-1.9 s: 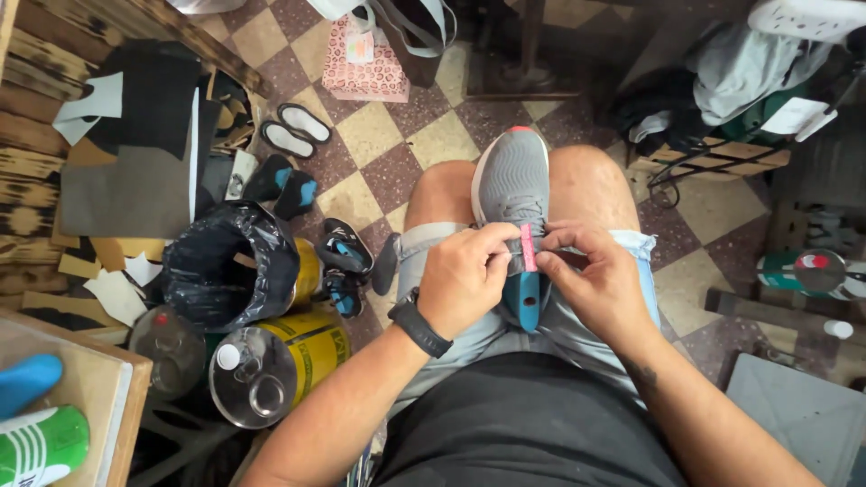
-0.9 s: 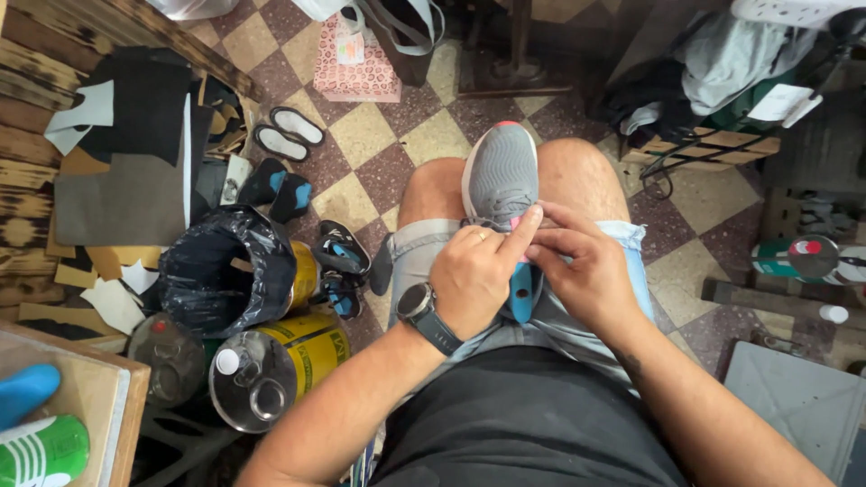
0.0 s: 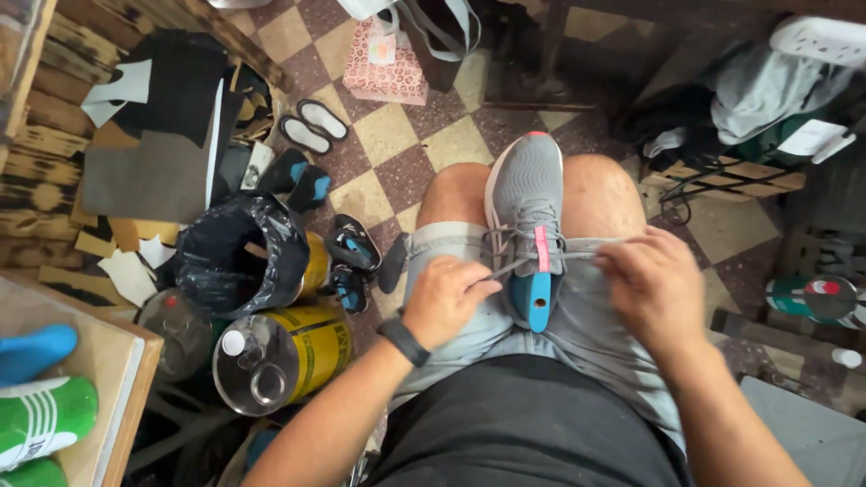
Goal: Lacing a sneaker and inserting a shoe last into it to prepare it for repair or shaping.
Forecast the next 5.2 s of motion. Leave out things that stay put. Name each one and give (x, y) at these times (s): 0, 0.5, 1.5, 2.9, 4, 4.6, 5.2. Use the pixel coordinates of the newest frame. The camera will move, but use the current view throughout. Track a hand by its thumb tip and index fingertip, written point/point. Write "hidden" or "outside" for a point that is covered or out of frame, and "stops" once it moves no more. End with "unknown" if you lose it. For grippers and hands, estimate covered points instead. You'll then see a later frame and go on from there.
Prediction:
gray sneaker with pink tongue stripe: (528, 227) (531, 230) (549, 192) (536, 207) (509, 238) (537, 218) (537, 219)
left hand: (497, 285)/(484, 284) (440, 275)/(430, 281) (600, 247)/(587, 243) (582, 279)/(580, 222) (493, 263)/(499, 252) (518, 263)/(516, 254) (516, 265)/(517, 255)
right hand: (607, 259)/(602, 257) (807, 283)/(804, 278) (569, 274)/(566, 264) (571, 271)/(562, 261) (564, 253)/(552, 233) (528, 269)/(527, 263) (526, 264)/(530, 267)

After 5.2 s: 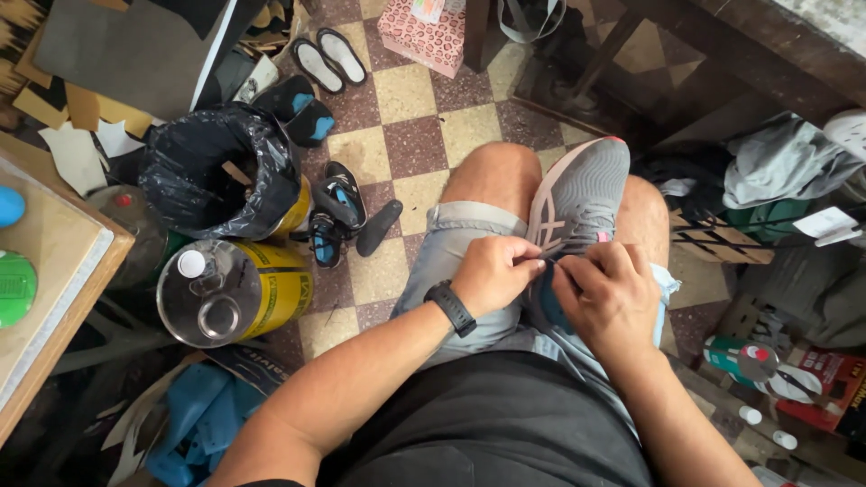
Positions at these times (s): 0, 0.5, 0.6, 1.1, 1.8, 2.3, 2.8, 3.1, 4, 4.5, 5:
gray sneaker with pink tongue stripe: (582, 223) (581, 223) (581, 224) (578, 227) (579, 233) (578, 234) (607, 259) (621, 237) (599, 235) (585, 231) (580, 228)
left hand: (542, 262)/(544, 252) (546, 271)/(544, 267) (549, 272)/(545, 273) (537, 243)/(535, 244) (454, 164)/(457, 167) (429, 154)/(420, 164) (640, 243)/(630, 256) (636, 260)/(621, 275) (539, 195)/(540, 204) (599, 248)/(600, 240) (594, 233)/(582, 209)
right hand: (562, 264)/(566, 268) (561, 274)/(570, 284) (562, 271)/(569, 280) (572, 278)/(601, 243) (677, 296)/(664, 314) (717, 291)/(701, 310) (840, 229)/(768, 208) (737, 223)/(733, 178) (597, 248)/(591, 214) (664, 244)/(672, 211) (612, 229)/(629, 201)

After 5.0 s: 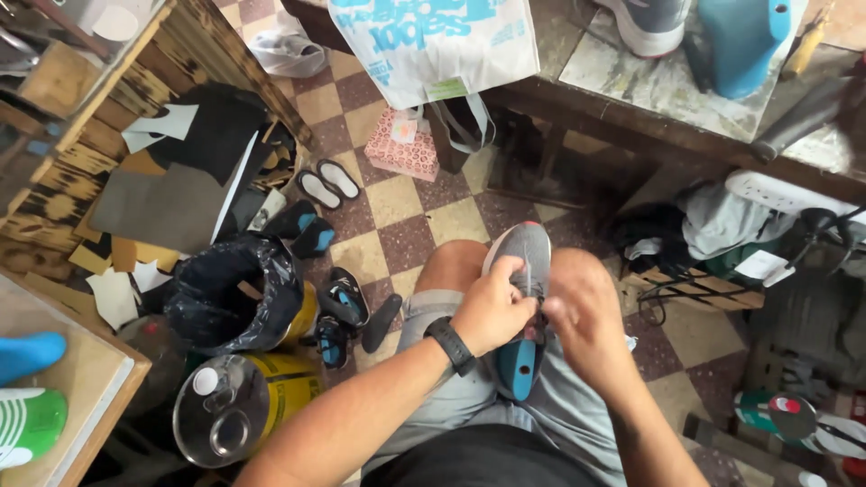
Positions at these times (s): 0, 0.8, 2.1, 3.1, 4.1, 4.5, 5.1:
gray sneaker with pink tongue stripe: (521, 298) (519, 295) outside outside stops
gray sneaker with pink tongue stripe: (647, 23) (647, 23) (647, 23) (462, 208) (548, 273) (567, 283) (521, 328)
blue plastic shoe last: (741, 41) (741, 41) (741, 41) outside (600, 431) (599, 389) (596, 340)
left hand: (536, 300)/(525, 281) (530, 333)/(524, 331) outside (452, 168)/(465, 157) (418, 237)/(500, 183) (458, 217)/(517, 179) (532, 324)/(570, 238)
right hand: (541, 296)/(552, 269) (543, 328)/(544, 324) (688, 49)/outside outside/(809, 25) (641, 418)/(674, 376) unknown

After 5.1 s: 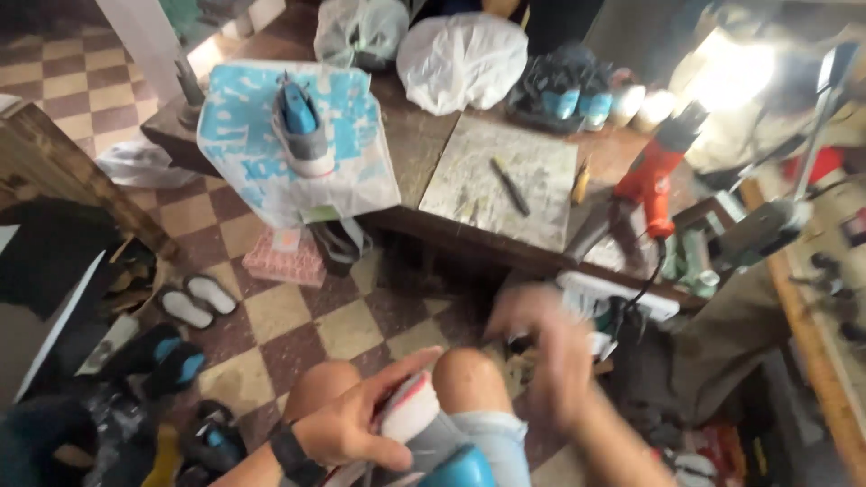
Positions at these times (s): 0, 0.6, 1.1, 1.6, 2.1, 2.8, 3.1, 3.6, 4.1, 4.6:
gray sneaker with pink tongue stripe: (419, 440) (444, 442) (463, 485) (459, 486) (418, 476) (449, 466) (459, 445) (514, 424) (474, 437) (444, 446)
blue plastic shoe last: (463, 469) (490, 469) outside outside outside (484, 459) (481, 445) (466, 443) (452, 440) (439, 438)
long metal shoehorn: (595, 227) (608, 251) outside outside (584, 472) (548, 435) hidden hidden hidden (609, 216)
left hand: (413, 454)/(442, 356) (456, 449)/(473, 405) (483, 477)/(488, 442) (469, 468)/(477, 435) (464, 406)/(438, 431) outside/(478, 436) (482, 476)/(468, 443) outside/(575, 477) unknown
right hand: (532, 369)/(533, 350) (608, 310)/(620, 259) outside outside (635, 437)/(563, 454) (545, 391)/(529, 435) (502, 384)/(503, 430) (450, 407)/(450, 449) (430, 374)/(441, 412) (554, 257)/(562, 255)

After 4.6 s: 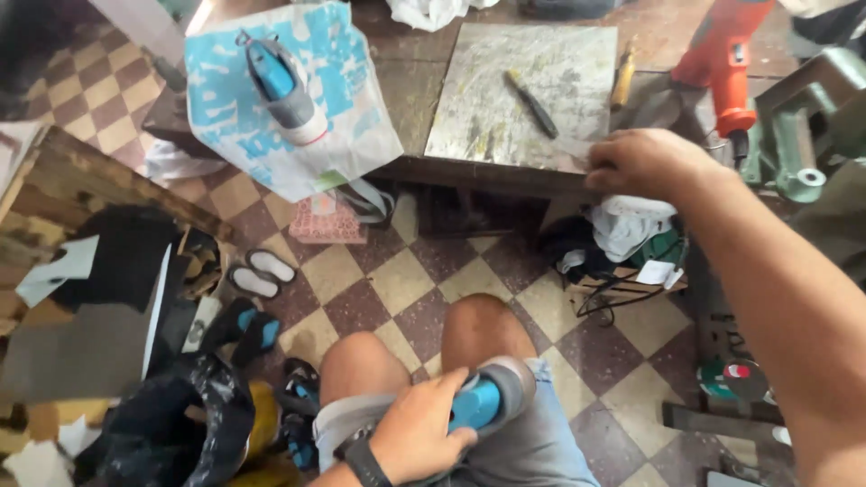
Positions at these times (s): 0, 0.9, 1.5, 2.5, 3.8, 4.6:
gray sneaker with pink tongue stripe: (487, 403) (428, 383) (413, 382) (421, 403) (429, 405) (433, 393)
blue plastic shoe last: (475, 403) (453, 439) (437, 463) (439, 485) (448, 486) (454, 477)
long metal shoehorn: (656, 115) (620, 158) hidden hidden hidden hidden
left hand: (474, 431)/(474, 367) outside (372, 315)/(388, 299) (391, 331)/(394, 310) (412, 330)/(408, 312) (402, 442)/(398, 400)
right hand: (591, 180)/(602, 174) (451, 379)/(459, 335) (433, 399)/(425, 350) (416, 347)/(403, 298) (422, 349)/(411, 303) (486, 433)/(483, 387)

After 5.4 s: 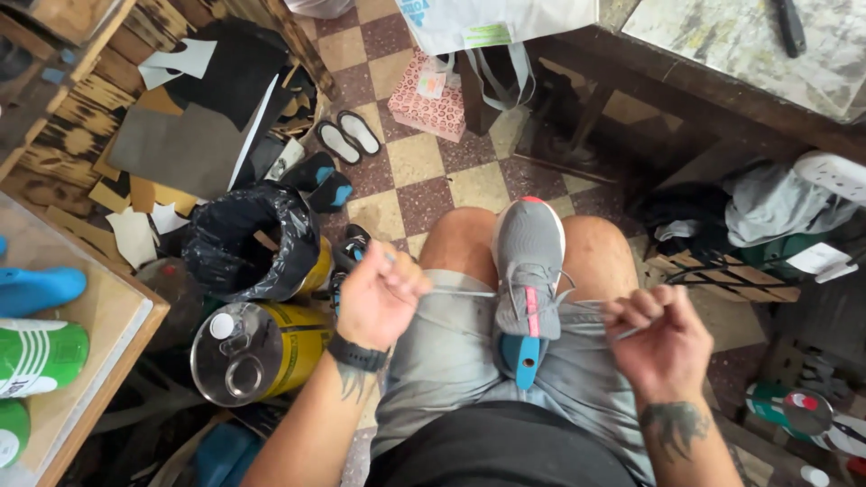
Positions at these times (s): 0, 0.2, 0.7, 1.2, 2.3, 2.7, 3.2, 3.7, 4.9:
blue plastic shoe last: (525, 360) (523, 357) (526, 355) (523, 353) (522, 375) (517, 379) (521, 363) (524, 362) (516, 368)
left hand: (380, 244)/(389, 271) (367, 234)/(373, 263) (518, 283)/(530, 274) (502, 277)/(506, 274) (507, 314)/(484, 306) (476, 307)/(448, 296) (487, 277)/(475, 263) (473, 272)/(469, 279) (471, 287)/(463, 290)
right hand: (681, 287)/(668, 307) (693, 287)/(682, 305) (576, 267)/(577, 283) (568, 296)/(565, 279) (558, 304)/(553, 308) (573, 315)/(574, 319) (552, 300)/(566, 271) (565, 293)/(568, 286) (621, 311)/(624, 306)

